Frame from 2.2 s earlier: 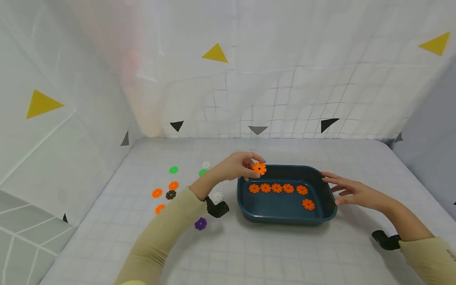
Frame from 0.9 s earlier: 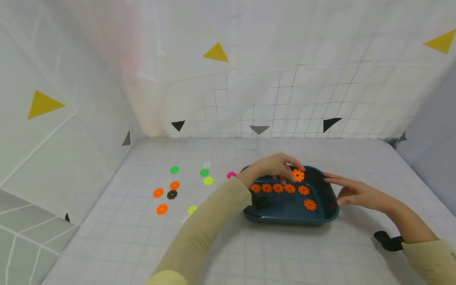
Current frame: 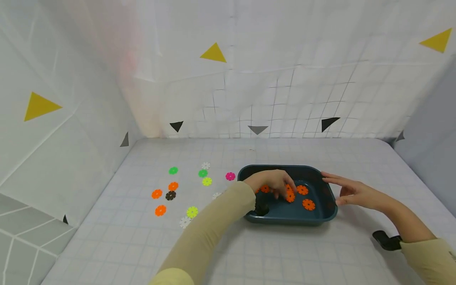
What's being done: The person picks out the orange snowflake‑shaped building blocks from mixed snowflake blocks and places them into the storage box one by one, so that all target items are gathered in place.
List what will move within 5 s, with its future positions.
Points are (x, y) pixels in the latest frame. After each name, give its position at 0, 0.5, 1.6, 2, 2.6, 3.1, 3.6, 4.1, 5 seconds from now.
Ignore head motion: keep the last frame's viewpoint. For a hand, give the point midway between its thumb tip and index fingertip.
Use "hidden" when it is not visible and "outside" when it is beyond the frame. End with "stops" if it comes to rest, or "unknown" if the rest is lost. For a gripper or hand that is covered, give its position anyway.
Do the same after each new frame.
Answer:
orange snowflake block: (290, 196) (293, 201) stops
left hand: (298, 194) (298, 199) (299, 202) (300, 203) (275, 179) (216, 168) (187, 176) (179, 185) (179, 185)

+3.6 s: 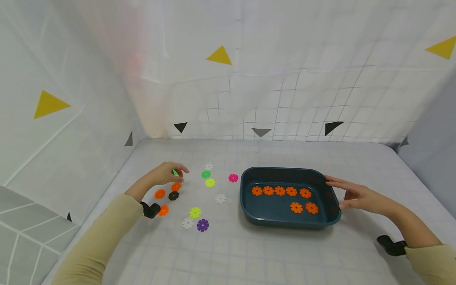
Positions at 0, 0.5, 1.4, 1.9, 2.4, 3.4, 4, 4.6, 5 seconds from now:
orange snowflake block: (177, 187) (176, 186) (177, 185) (181, 181) (188, 174) (204, 168) (224, 166) (241, 165) (256, 163)
left hand: (190, 177) (182, 186) (183, 186) (187, 178) (195, 172) (211, 168) (230, 167) (247, 165) (263, 164)

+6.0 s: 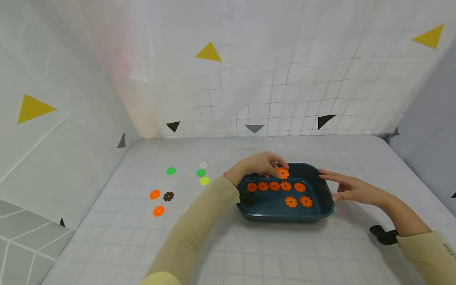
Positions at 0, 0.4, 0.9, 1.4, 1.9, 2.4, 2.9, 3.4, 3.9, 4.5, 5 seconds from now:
orange snowflake block: (283, 173) (281, 186) (277, 196) (277, 200) stops
left hand: (290, 174) (288, 186) (285, 196) (285, 201) (284, 203) (283, 202) (284, 202) (267, 173) (198, 169) (161, 191) (159, 196)

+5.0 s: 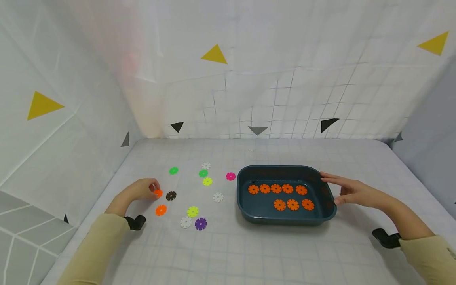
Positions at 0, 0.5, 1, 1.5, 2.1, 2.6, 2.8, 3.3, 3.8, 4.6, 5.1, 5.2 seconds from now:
orange snowflake block: (158, 193) (158, 193) (160, 189) (167, 185) (181, 181) (202, 178) (211, 177) (233, 178) (253, 175) (267, 173) (275, 183) (275, 186)
left hand: (162, 195) (164, 197) (167, 191) (173, 183) (187, 180) (208, 178) (218, 177) (240, 179) (259, 177) (274, 175) (282, 183) (282, 187)

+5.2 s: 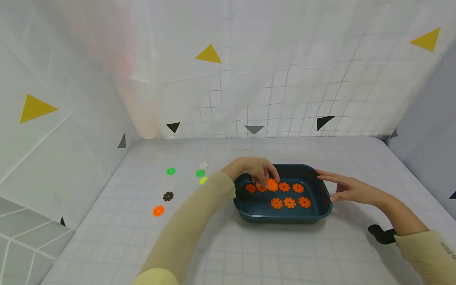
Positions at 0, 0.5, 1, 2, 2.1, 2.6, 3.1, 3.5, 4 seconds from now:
orange snowflake block: (271, 184) (266, 197) (264, 203) stops
left hand: (279, 185) (273, 199) (272, 203) (267, 199) (267, 199) (268, 187) (227, 171) (185, 179) (162, 204)

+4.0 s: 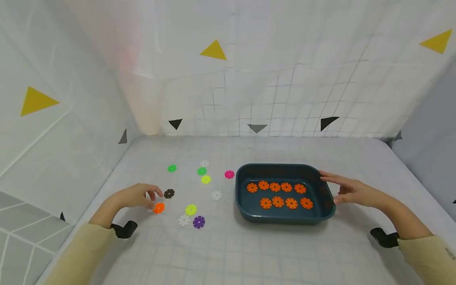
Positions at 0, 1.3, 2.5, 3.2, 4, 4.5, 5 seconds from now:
orange snowflake block: (159, 208) (159, 205) (173, 186) (197, 174) (240, 174) (260, 176) (270, 184)
left hand: (163, 203) (164, 207) (180, 189) (203, 175) (245, 174) (267, 176) (277, 185)

